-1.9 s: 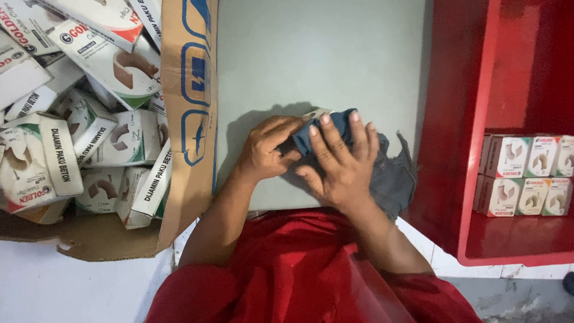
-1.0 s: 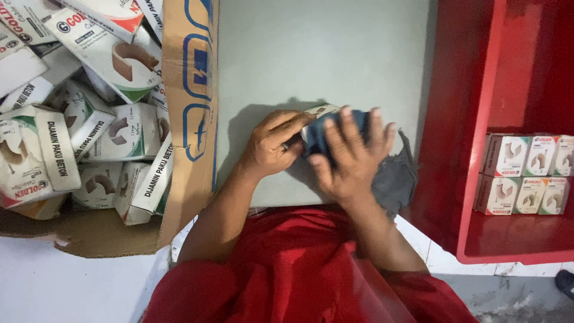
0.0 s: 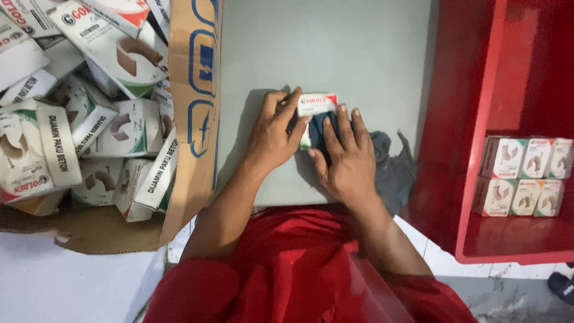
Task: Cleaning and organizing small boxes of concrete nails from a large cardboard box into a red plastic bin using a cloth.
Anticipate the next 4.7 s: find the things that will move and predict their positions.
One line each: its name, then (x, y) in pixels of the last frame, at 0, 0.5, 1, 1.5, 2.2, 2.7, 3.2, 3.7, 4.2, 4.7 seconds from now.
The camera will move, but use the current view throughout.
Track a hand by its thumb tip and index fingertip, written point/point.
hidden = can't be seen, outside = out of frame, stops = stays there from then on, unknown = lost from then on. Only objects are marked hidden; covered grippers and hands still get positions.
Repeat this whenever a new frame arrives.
small white Golden cable clip box: (317, 115) (321, 114) (322, 116) (325, 118) (324, 114) (325, 112) (328, 109) (320, 119) (326, 120) (329, 118)
dark blue cloth: (377, 163) (375, 162) (378, 161) (383, 161) (383, 161) (381, 159) (381, 159) (378, 146) (385, 149) (389, 158)
left hand: (306, 117)/(299, 88) (317, 172)/(308, 96) (311, 158)/(324, 102) (316, 139)/(311, 110) (318, 143)/(313, 109) (313, 142)/(319, 118) (326, 154)/(317, 109) (311, 146)/(313, 108) (319, 147)/(316, 107) (322, 132)/(317, 117)
right hand: (311, 148)/(324, 120) (288, 166)/(310, 115) (291, 173)/(300, 127) (345, 132)/(339, 115) (306, 162)/(329, 119) (320, 147)/(340, 106) (302, 161)/(315, 119) (305, 139)/(336, 101) (312, 144)/(338, 107) (333, 140)/(337, 119)

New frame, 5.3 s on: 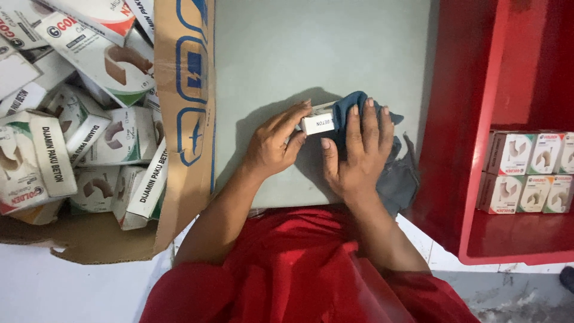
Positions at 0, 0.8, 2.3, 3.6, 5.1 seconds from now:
small white Golden cable clip box: (323, 118) (333, 114) (346, 124) (490, 170) (448, 157)
dark blue cloth: (384, 154) (379, 154) (362, 169) stops
left hand: (305, 132)/(310, 108) (305, 131)/(307, 107) (336, 157)/(326, 110) (539, 170)/(571, 141) (514, 146)/(513, 143)
right hand: (326, 139)/(352, 107) (296, 159)/(315, 118) (351, 147)/(387, 112) (527, 201)/(572, 189) (458, 166)/(464, 161)

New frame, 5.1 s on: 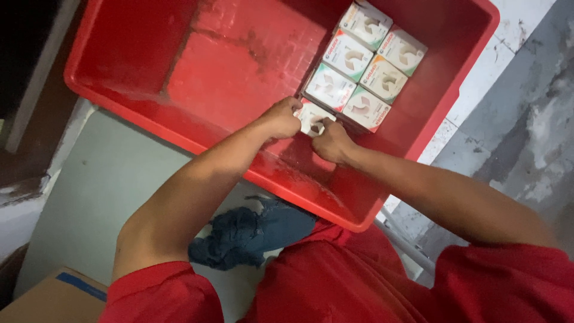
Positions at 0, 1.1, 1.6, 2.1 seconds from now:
small white Golden cable clip box: (314, 118) (317, 127) (303, 128) (303, 128)
left hand: (291, 129)/(301, 108) (312, 138)/(315, 113) (258, 210)/(242, 186) outside
right hand: (312, 137)/(315, 123) (340, 158)/(335, 118) (284, 203)/(263, 175) outside

